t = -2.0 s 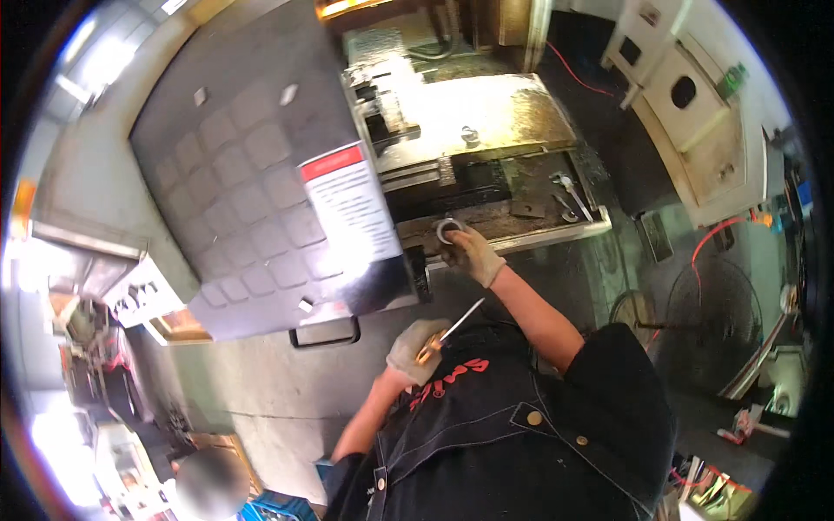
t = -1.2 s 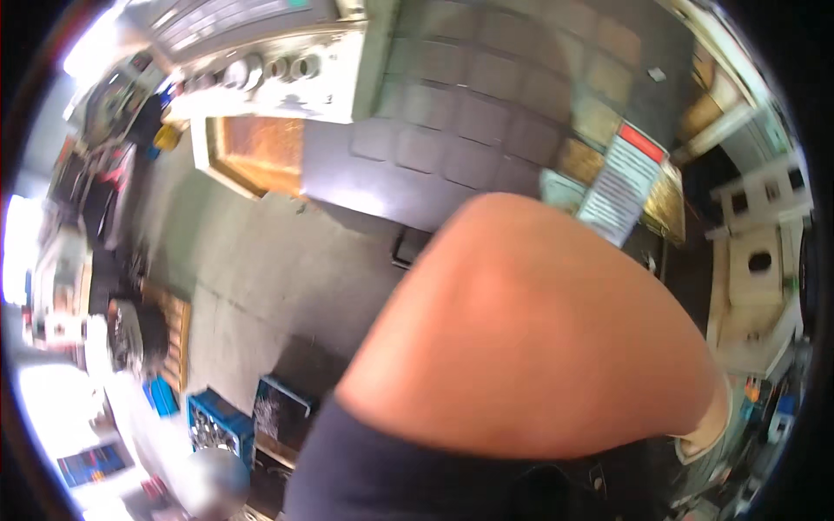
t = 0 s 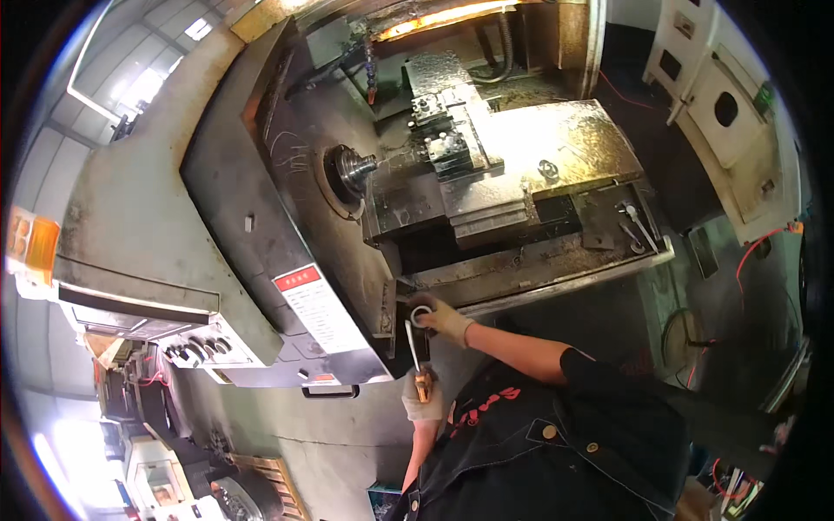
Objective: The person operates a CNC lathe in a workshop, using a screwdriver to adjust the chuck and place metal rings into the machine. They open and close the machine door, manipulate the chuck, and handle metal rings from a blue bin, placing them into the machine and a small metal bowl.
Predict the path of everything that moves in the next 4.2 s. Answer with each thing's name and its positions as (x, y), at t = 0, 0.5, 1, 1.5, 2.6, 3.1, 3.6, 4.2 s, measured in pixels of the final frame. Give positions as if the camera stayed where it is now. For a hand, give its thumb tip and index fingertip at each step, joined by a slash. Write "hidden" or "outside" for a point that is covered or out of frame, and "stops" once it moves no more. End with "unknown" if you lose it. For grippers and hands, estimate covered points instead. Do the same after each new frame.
orange-handled screwdriver: (418, 366) (398, 303) (422, 293) (384, 246) (375, 231) (377, 224) (388, 303) (263, 401)
dark sliding lathe door with warning label: (267, 241) (242, 219) stops
metal ring: (421, 315) (434, 243) (425, 240) (402, 197) (387, 166) (383, 157) (376, 157) (372, 163)
left hand: (432, 376)/(426, 368) (412, 326)/(403, 321) (430, 315)/(418, 307) (397, 274)/(386, 272) (392, 260)/(389, 263) (389, 250)/(383, 256) (403, 321)/(399, 312) (271, 407)/(254, 397)
right hand: (416, 320)/(410, 306) (426, 264)/(420, 250) (420, 245)/(419, 250) (401, 187)/(395, 194) (381, 175)/(381, 175) (378, 173)/(379, 171) (377, 177)/(377, 157) (379, 170)/(381, 159)

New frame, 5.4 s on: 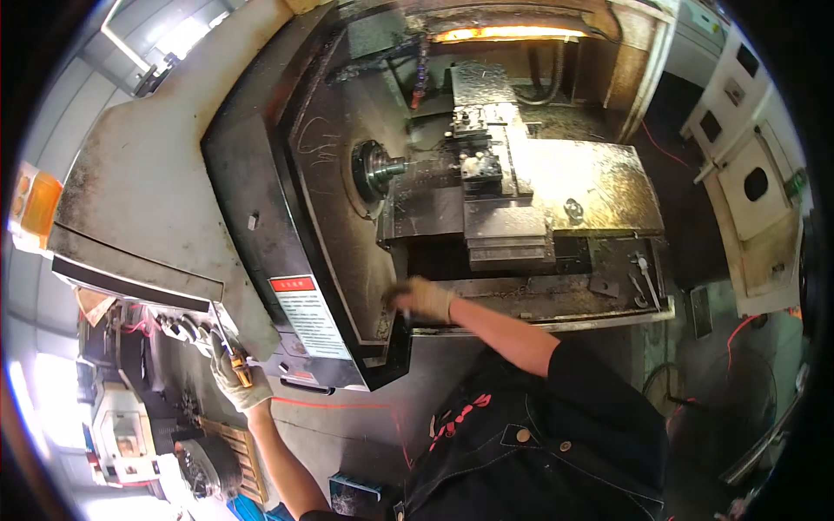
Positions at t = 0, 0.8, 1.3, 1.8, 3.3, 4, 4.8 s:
orange-handled screwdriver: (231, 352) (312, 395) (421, 400) (430, 405) (465, 409) (476, 475) outside
dark sliding lathe door with warning label: (271, 241) (289, 263) (372, 220) (323, 219) (416, 288) stops
metal ring: (573, 207) (573, 207) (573, 207) (564, 205) (566, 322) (531, 419) hidden
machined metal ring: hidden hidden hidden hidden (584, 328) (484, 478) outside
left hand: (243, 367)/(229, 346) (314, 398)/(294, 382) (412, 403)/(420, 404) (419, 398)/(428, 404) (450, 422)/(451, 412) (476, 478)/(468, 476) outside
right hand: (396, 305)/(387, 299) (395, 391)/(389, 358) (484, 394)/(468, 369) (549, 225)/(550, 213) (583, 311)/(570, 305) (529, 412)/(521, 410) outside

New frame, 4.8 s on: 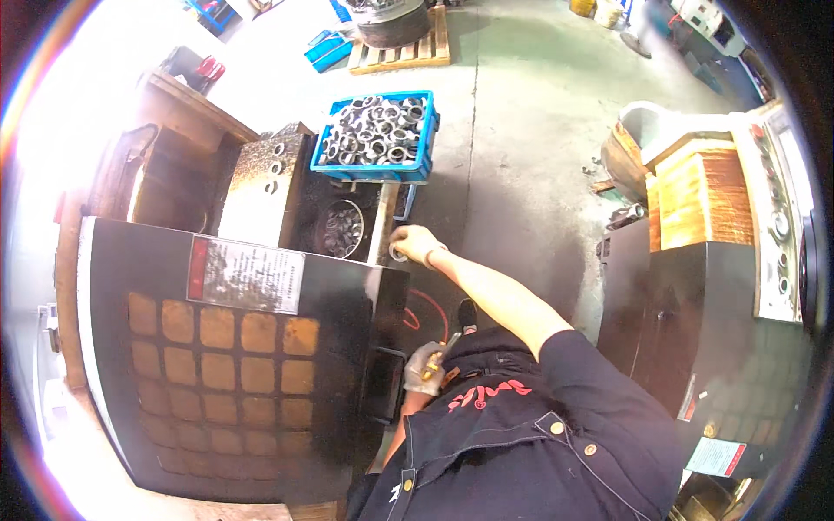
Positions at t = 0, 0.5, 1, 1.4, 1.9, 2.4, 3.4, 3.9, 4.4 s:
orange-handled screwdriver: (440, 357) (449, 350) (479, 303) (554, 349) (587, 415) (590, 409) (588, 414) (609, 443) (599, 420)
metal ring: hidden hidden (578, 355) (588, 419) (599, 475) (619, 489) (590, 471) (571, 481) (556, 481)
left hand: (439, 363)/(439, 349) (447, 358)/(447, 345) (470, 323)/(481, 306) (543, 356)/(554, 352) (570, 419)/(585, 420) (578, 411)/(588, 411) (578, 419)/(583, 408) (600, 443)/(601, 433) (586, 422)/(596, 409)
right hand: (396, 246)/(393, 242) (421, 241)/(416, 233) (568, 357)/(571, 354) (583, 411)/(586, 405) (593, 467)/(598, 457) (616, 480)/(619, 468) (589, 463)/(588, 457) (568, 476)/(568, 469) (554, 478)/(555, 470)

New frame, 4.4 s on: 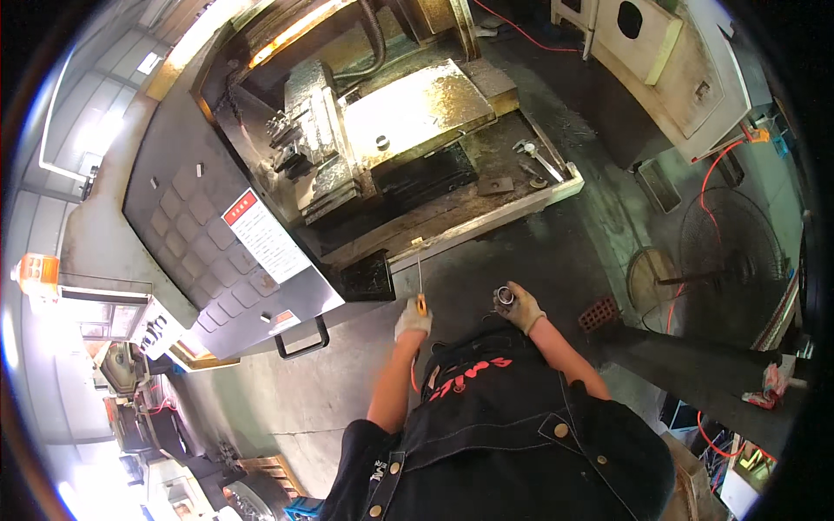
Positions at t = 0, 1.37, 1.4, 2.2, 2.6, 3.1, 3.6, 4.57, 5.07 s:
orange-handled screwdriver: (421, 292) (398, 419) (398, 418) (387, 397) (396, 397) (392, 394) (400, 396) (403, 404) (370, 406)
metal ring: (504, 297) (342, 268) (343, 267) (343, 264) (340, 268) hidden hidden hidden hidden
left hand: (428, 310)/(414, 304) (414, 425)/(403, 422) (414, 424)/(404, 422) (407, 406)/(394, 403) (415, 404)/(402, 401) (411, 399)/(401, 395) (415, 402)/(408, 400) (416, 411)/(413, 410) (384, 416)/(381, 413)
right hand: (512, 284)/(505, 286) (341, 280)/(338, 276) (340, 279)/(337, 275) (339, 276)/(338, 272) (341, 278)/(339, 276) (339, 276)/(341, 265) (343, 275)/(343, 268) (382, 255)/(374, 241) (398, 228)/(404, 212)

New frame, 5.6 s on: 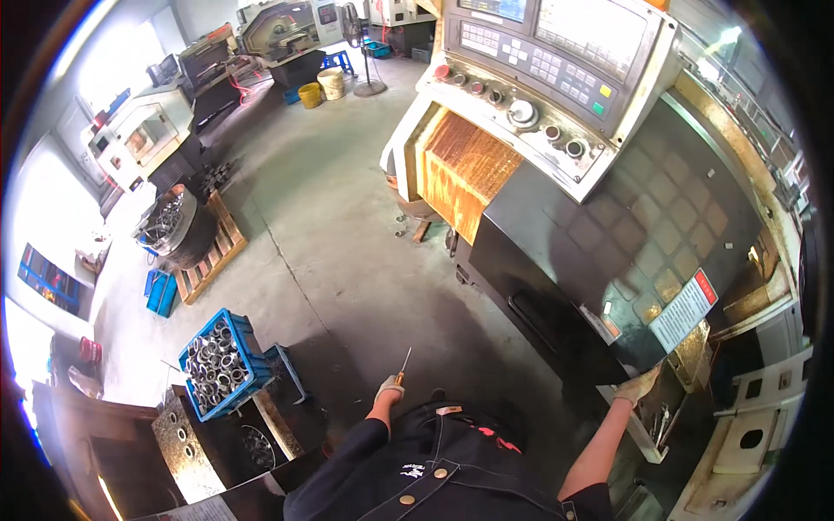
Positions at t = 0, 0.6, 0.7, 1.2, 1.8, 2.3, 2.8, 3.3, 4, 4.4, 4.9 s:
orange-handled screwdriver: (403, 371) (390, 365) (392, 368) (397, 365) (395, 362) (401, 354) (392, 356) (397, 346) (409, 353) (402, 355) (412, 355)
left hand: (400, 388)/(398, 381) (395, 382)/(391, 373) (393, 386)/(389, 376) (400, 383)/(394, 375) (395, 380)/(392, 369) (401, 375)/(399, 359) (397, 370)/(398, 360) (400, 365)/(401, 349) (410, 370)/(410, 358) (404, 375)/(401, 363) (409, 373)/(408, 361)
right hand: (659, 365)/(660, 355) (653, 373)/(658, 367) (651, 370)/(656, 363) (653, 374)/(657, 367) (648, 371)/(654, 363) (652, 369)/(648, 361) (650, 366)/(642, 360) (649, 360)/(638, 356) (651, 364)/(640, 357) (638, 366)/(641, 362) (644, 373)/(648, 368)

